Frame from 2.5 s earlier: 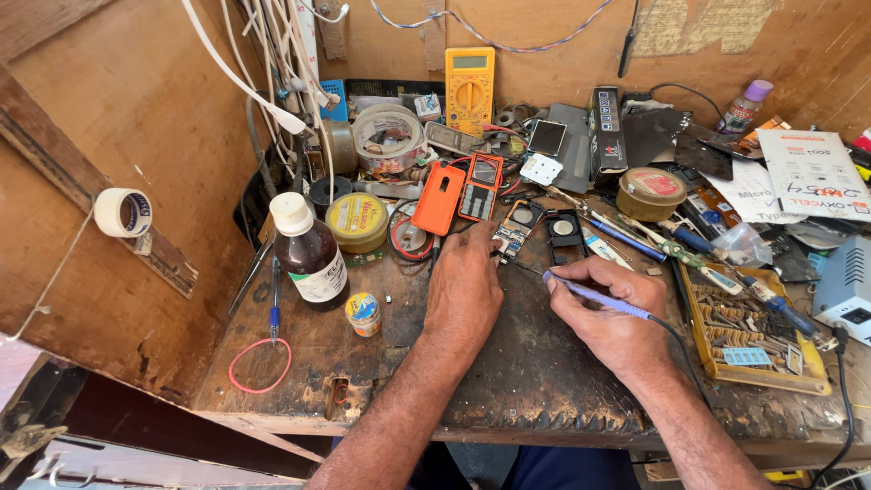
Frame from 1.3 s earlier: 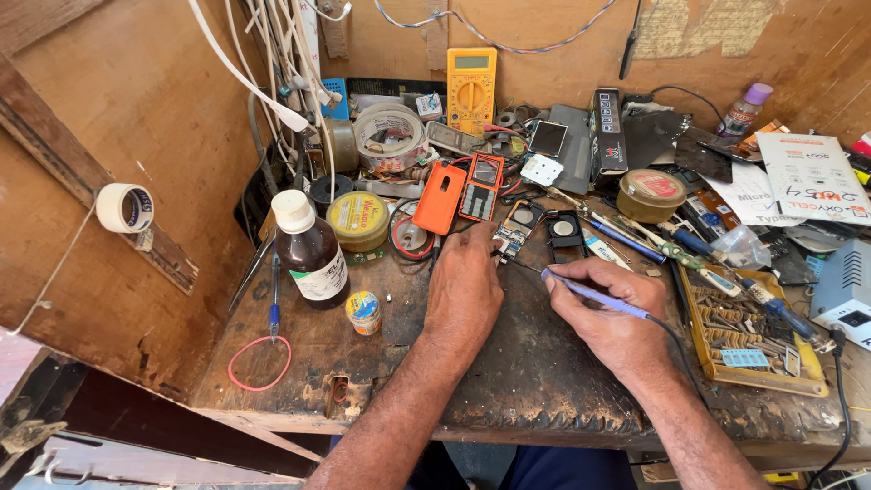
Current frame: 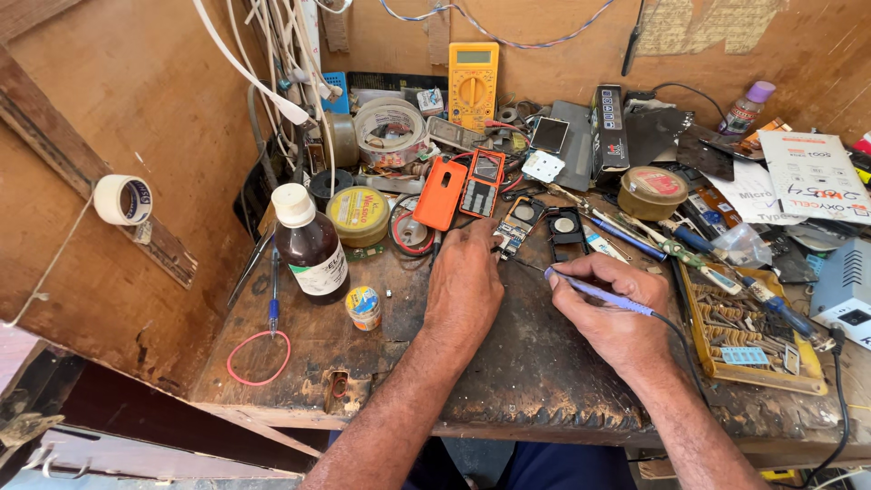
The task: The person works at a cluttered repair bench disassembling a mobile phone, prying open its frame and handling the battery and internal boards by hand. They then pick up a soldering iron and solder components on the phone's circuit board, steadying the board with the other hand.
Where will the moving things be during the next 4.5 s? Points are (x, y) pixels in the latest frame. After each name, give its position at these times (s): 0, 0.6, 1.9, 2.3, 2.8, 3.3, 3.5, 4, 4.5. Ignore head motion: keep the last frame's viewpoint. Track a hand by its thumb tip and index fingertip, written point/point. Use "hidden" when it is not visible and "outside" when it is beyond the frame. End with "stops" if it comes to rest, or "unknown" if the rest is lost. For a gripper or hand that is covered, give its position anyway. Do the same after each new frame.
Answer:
purple soldering iron: (599, 293) (622, 286) outside outside outside outside hidden hidden hidden
dark blue-handled screwdriver: (787, 314) (787, 314) (787, 314) (787, 314) (817, 310) (848, 306) (708, 297) (590, 287) (580, 285)
left hand: (489, 258)/(490, 223) (484, 260)/(486, 223) (496, 254)/(494, 223) (499, 256)/(497, 225) (498, 257)/(497, 229) (495, 256)/(495, 226) (488, 257)/(495, 225) (491, 270)/(497, 227) (492, 276)/(498, 243)
right hand: (554, 281)/(557, 268) (573, 268)/(581, 252) outside outside/(833, 356) (766, 280)/(774, 278) (803, 278)/(818, 273) (668, 294)/(667, 275) (573, 289)/(577, 274) (567, 279)/(578, 280)

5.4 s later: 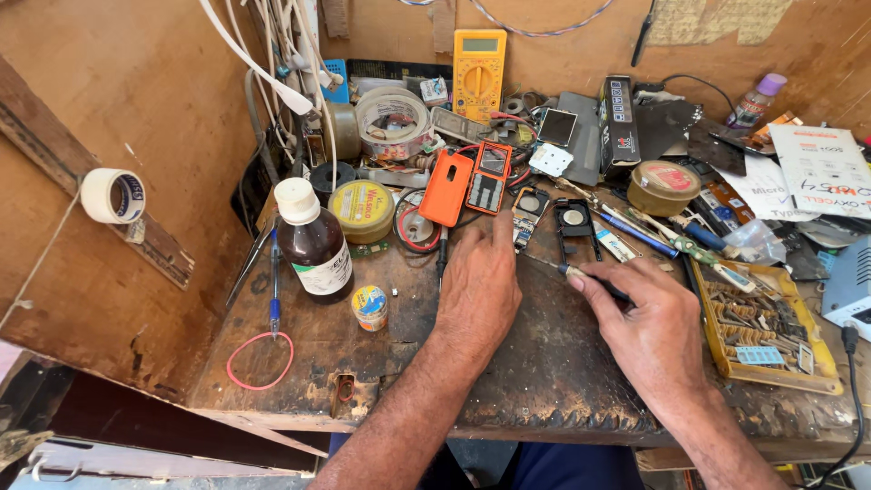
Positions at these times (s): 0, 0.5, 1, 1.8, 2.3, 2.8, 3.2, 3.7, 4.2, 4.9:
dark blue-handled screwdriver: (596, 282) (601, 279) (586, 281) (572, 272) (573, 275) (581, 274) (573, 274) stops
left hand: (499, 265)/(504, 213) (507, 258)/(495, 196) (496, 230)/(496, 217) (509, 228)/(502, 227) stops
right hand: (580, 282)/(588, 268) (586, 277)/(598, 265) (571, 282)/(569, 261) (566, 273)/(563, 261) (562, 278)/(563, 264) (569, 276)/(570, 260) (562, 277)/(561, 261) (569, 275)/(572, 262) (560, 273)/(565, 261) (559, 271)/(564, 257)

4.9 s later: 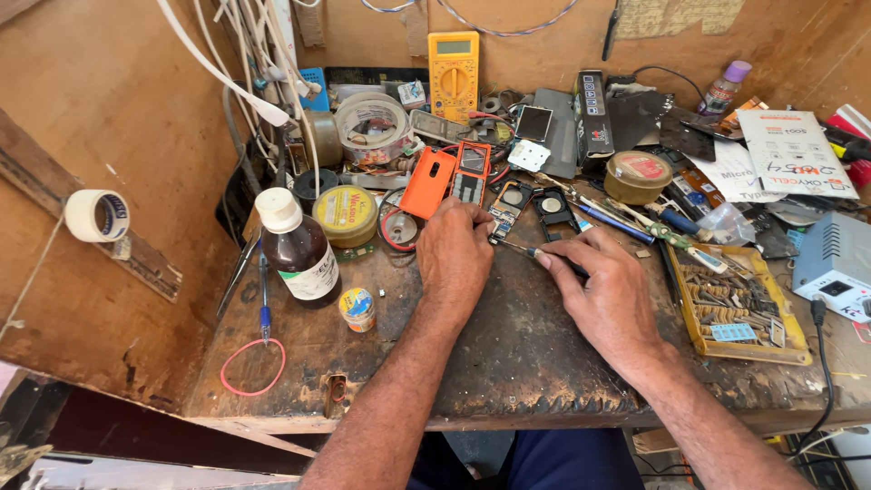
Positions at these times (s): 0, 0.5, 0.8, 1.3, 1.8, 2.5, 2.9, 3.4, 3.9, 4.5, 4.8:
dark blue-handled screwdriver: (558, 261) (560, 265) (583, 269) (586, 266) (562, 259) (562, 262) (561, 263) (561, 261) (561, 262) (663, 247) (644, 244)
left hand: (489, 225)/(484, 222) (491, 224)/(486, 222) (491, 224)/(486, 222) (490, 223)/(485, 221) (486, 225)/(478, 204) stops
right hand: (542, 263)/(546, 249) (548, 273)/(554, 259) (572, 267)/(575, 258) (575, 262)/(578, 259) (542, 260)/(548, 246) (544, 265)/(548, 251) (544, 266)/(548, 253) (544, 263)/(548, 251) (543, 262)/(547, 250) (639, 244)/(652, 240) (627, 243)/(643, 237)

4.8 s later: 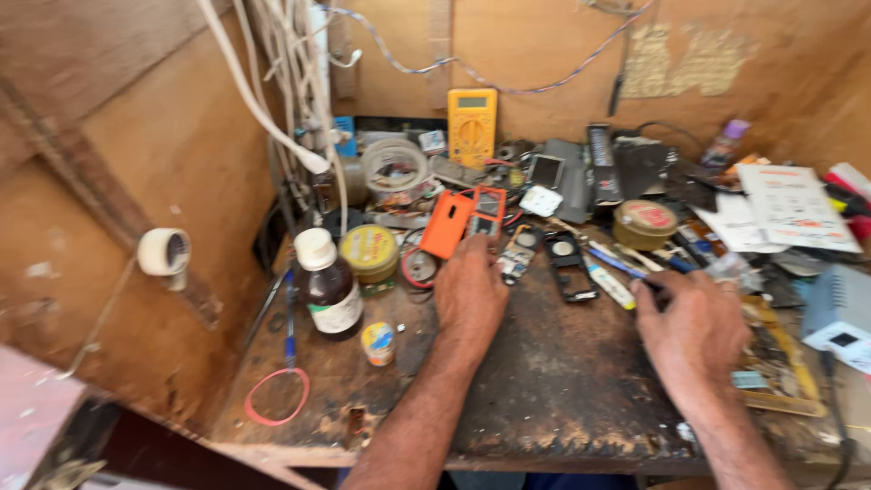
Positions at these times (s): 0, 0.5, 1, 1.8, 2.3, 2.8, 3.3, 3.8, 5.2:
purple soldering iron: hidden outside outside (738, 338) (627, 303) (612, 304) (604, 307) stops
dark blue-handled screwdriver: (653, 290) (665, 311) stops
right hand: (636, 288)/(652, 283) (826, 342)/(840, 349) outside outside (586, 292)/(580, 282) (569, 296)/(566, 287) (561, 299)/(559, 289) stops

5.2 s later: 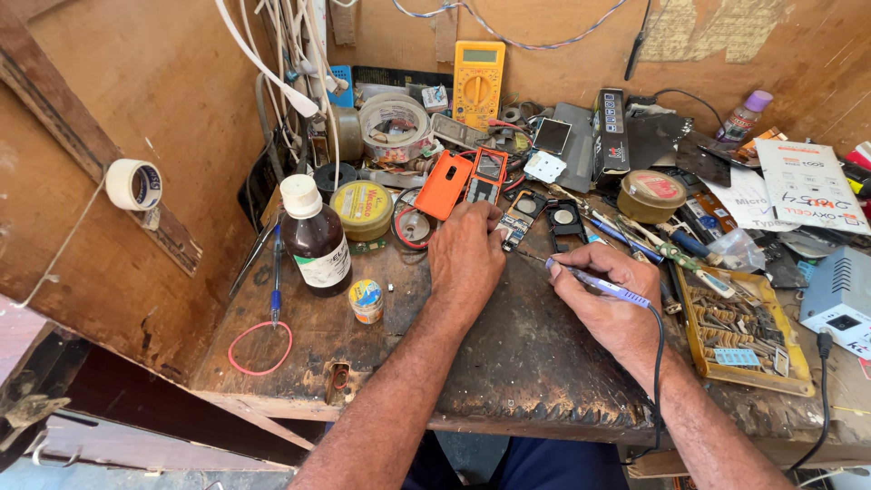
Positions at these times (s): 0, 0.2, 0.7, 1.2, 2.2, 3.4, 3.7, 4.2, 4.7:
purple soldering iron: (599, 283) (602, 280) (600, 283) (595, 283) (596, 284) (597, 284) (620, 277) (618, 267) (608, 280)
left hand: (503, 235)/(495, 220) (502, 234)/(495, 217) (501, 234)/(495, 219) (503, 234)/(495, 219) (503, 235)/(495, 218) (502, 235)/(496, 220) (501, 234)/(495, 220) (498, 226)/(489, 217) (492, 236)/(482, 231)
right hand: (554, 271)/(556, 263) (557, 269)/(555, 259) (555, 270)/(556, 260) (552, 272)/(554, 262) (552, 271)/(553, 261) (555, 271)/(555, 261) (581, 257)/(577, 246) (577, 250)/(581, 230) (560, 267)/(560, 264)

